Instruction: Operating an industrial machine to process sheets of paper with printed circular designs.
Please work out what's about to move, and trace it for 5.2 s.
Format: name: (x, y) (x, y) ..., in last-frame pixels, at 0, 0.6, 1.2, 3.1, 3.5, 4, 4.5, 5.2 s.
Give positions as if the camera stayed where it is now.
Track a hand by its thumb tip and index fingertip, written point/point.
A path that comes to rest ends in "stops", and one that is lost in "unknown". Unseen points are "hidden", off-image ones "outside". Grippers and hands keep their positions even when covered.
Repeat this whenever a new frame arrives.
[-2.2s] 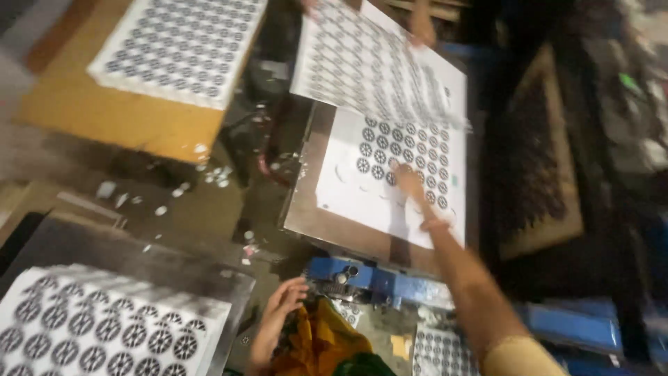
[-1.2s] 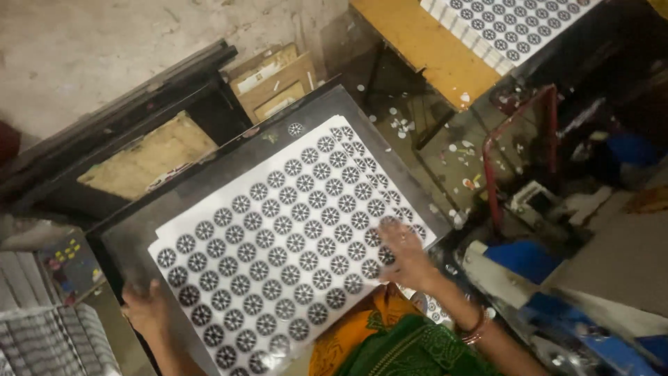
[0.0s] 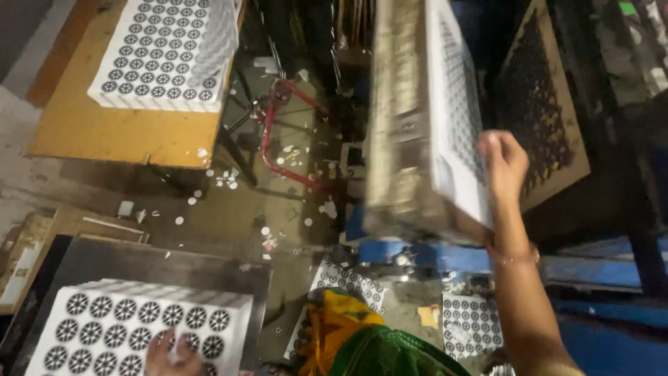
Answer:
white sheet printed with black circles: (461, 110) (276, 224) outside outside hidden hidden hidden hidden
white sheet printed with black circles: (172, 44) (172, 44) hidden (251, 226) outside outside (150, 351) (150, 351)
white sheet printed with black circles: hidden (169, 82) (169, 82) (169, 82) hidden hidden hidden (412, 156)
left hand: (196, 324)/(185, 317) (230, 288)/(223, 281) outside (189, 312)/(184, 307) outside outside outside (321, 256)/(319, 247)
right hand: (484, 137)/(477, 141) (278, 298)/(270, 274) (223, 356)/(194, 313) (272, 307)/(265, 285) outside/(201, 370) (261, 305)/(245, 272) (319, 281)/(320, 272) (379, 175)/(395, 167)

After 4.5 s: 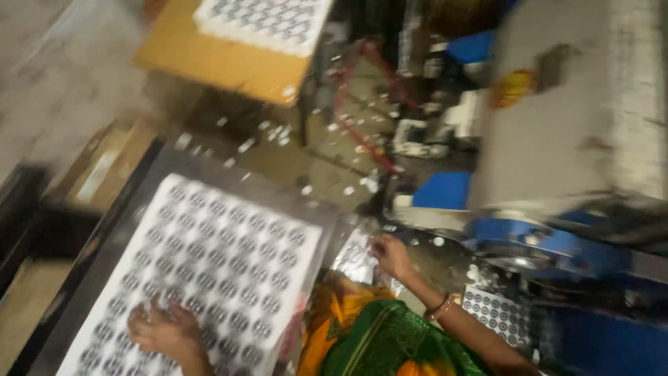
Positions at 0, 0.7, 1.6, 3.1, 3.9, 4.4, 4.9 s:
white sheet printed with black circles: hidden (486, 145) (165, 356) (222, 241) hidden hidden hidden
white sheet printed with black circles: (269, 17) (269, 17) hidden (554, 74) (181, 356) (204, 314) (216, 276)
left hand: (171, 305)/(158, 305) (380, 225)/(379, 216) outside (343, 231)/(346, 220) outside outside unknown
right hand: (371, 249)/(373, 241) (453, 157)/(469, 151) (284, 295)/(267, 262) (499, 133)/(513, 131) (282, 313)/(267, 297) (322, 258)/(312, 221) (371, 245)/(372, 233)

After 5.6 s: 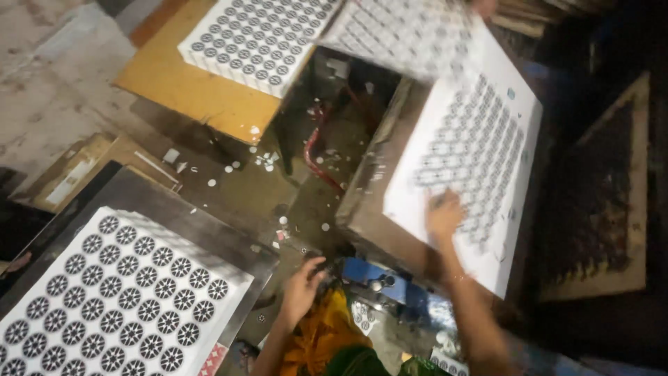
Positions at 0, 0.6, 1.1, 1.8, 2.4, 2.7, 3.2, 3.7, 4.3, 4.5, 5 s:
white sheet printed with black circles: (470, 162) (47, 353) (62, 349) (110, 306) (110, 306) (110, 306) hidden hidden hidden hidden hidden
white sheet printed with black circles: (402, 31) (402, 31) hidden hidden (489, 153) (334, 227) outside (101, 355) (97, 323) stops
white sheet printed with black circles: (261, 31) (261, 31) (261, 31) (261, 31) (261, 31) (261, 31) (261, 31) hidden hidden hidden (409, 195)
left hand: (321, 268)/(318, 254) outside unknown
right hand: (430, 198)/(448, 193) (215, 313)/(210, 298) (247, 306)/(222, 252) (309, 291)/(314, 280) (449, 194)/(470, 190) (294, 286)/(302, 252) (192, 341)/(184, 317) (252, 293)/(244, 258) (367, 277)/(364, 275) (577, 260)/(550, 266) (366, 223)/(385, 201)

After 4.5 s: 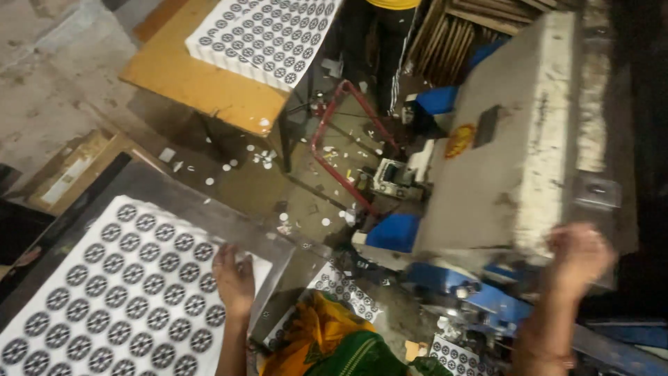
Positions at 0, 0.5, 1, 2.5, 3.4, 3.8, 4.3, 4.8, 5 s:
white sheet printed with black circles: hidden (415, 182) (145, 312) (117, 332) (117, 332) hidden hidden hidden hidden
white sheet printed with black circles: (269, 31) (269, 31) (269, 31) hidden (180, 282) outside (74, 373) (88, 357) (88, 357)
left hand: (246, 258)/(237, 247) (340, 245)/(336, 236) outside (244, 271)/(235, 258) (118, 330)/(117, 323) outside outside (190, 282)/(178, 272) (260, 263)/(254, 249)
right hand: (578, 234)/(552, 242) (374, 211)/(391, 189) (257, 301)/(248, 287) (569, 229)/(553, 236) (283, 280)/(277, 269) (231, 318)/(224, 278) (270, 283)/(261, 246) (388, 254)/(387, 252) (575, 216)/(561, 220)

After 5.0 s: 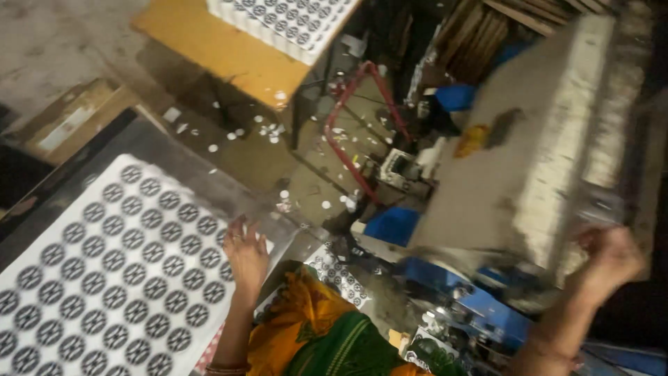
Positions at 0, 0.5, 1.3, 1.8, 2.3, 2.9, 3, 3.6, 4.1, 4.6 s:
white sheet printed with black circles: hidden (392, 173) (70, 342) (109, 322) (156, 278) (156, 278) (156, 278) hidden hidden hidden
white sheet printed with black circles: (287, 19) (287, 19) hidden hidden hidden (482, 172) (406, 189) (94, 317) (130, 304) (117, 300)
left hand: (263, 237)/(259, 222) (338, 211)/(334, 202) outside (3, 352)/(3, 341) (168, 259)/(157, 246) (353, 239)/(352, 225) (348, 227)/(345, 214) outside outside (80, 283)/(43, 294)
right hand: (590, 236)/(574, 238) (367, 204)/(375, 185) (249, 278)/(242, 242) (287, 260)/(283, 228) (414, 256)/(407, 251) (436, 185)/(458, 172) (369, 217)/(380, 193) (232, 288)/(222, 267) (284, 268)/(274, 226) (316, 266)/(316, 245)

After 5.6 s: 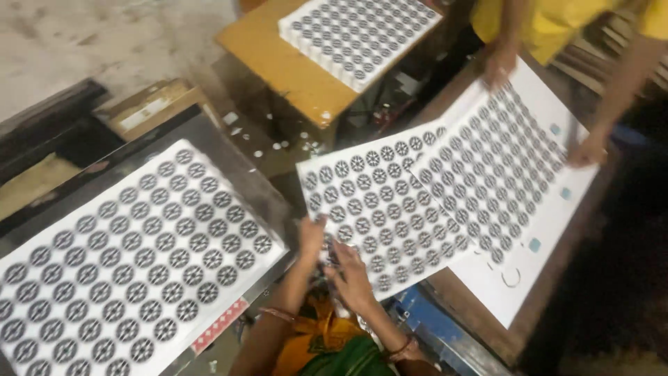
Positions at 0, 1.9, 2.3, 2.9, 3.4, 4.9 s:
white sheet printed with black circles: (376, 209) (169, 236) (169, 236) (169, 236) hidden hidden
white sheet printed with black circles: (491, 167) hidden (472, 218) (122, 254) (150, 268) (120, 275)
white sheet printed with black circles: (360, 33) (360, 33) (360, 33) hidden hidden (395, 213)
left hand: (323, 219)/(322, 220) (294, 241)/(294, 224) (351, 249)/(353, 239) (46, 282)/(44, 273) (46, 259)/(35, 257) (353, 229)/(355, 228)
right hand: (332, 260)/(341, 239) (656, 312)/(624, 314) (433, 218)/(455, 213) (256, 262)/(253, 248) (322, 265)/(317, 217) (358, 240)/(368, 220)

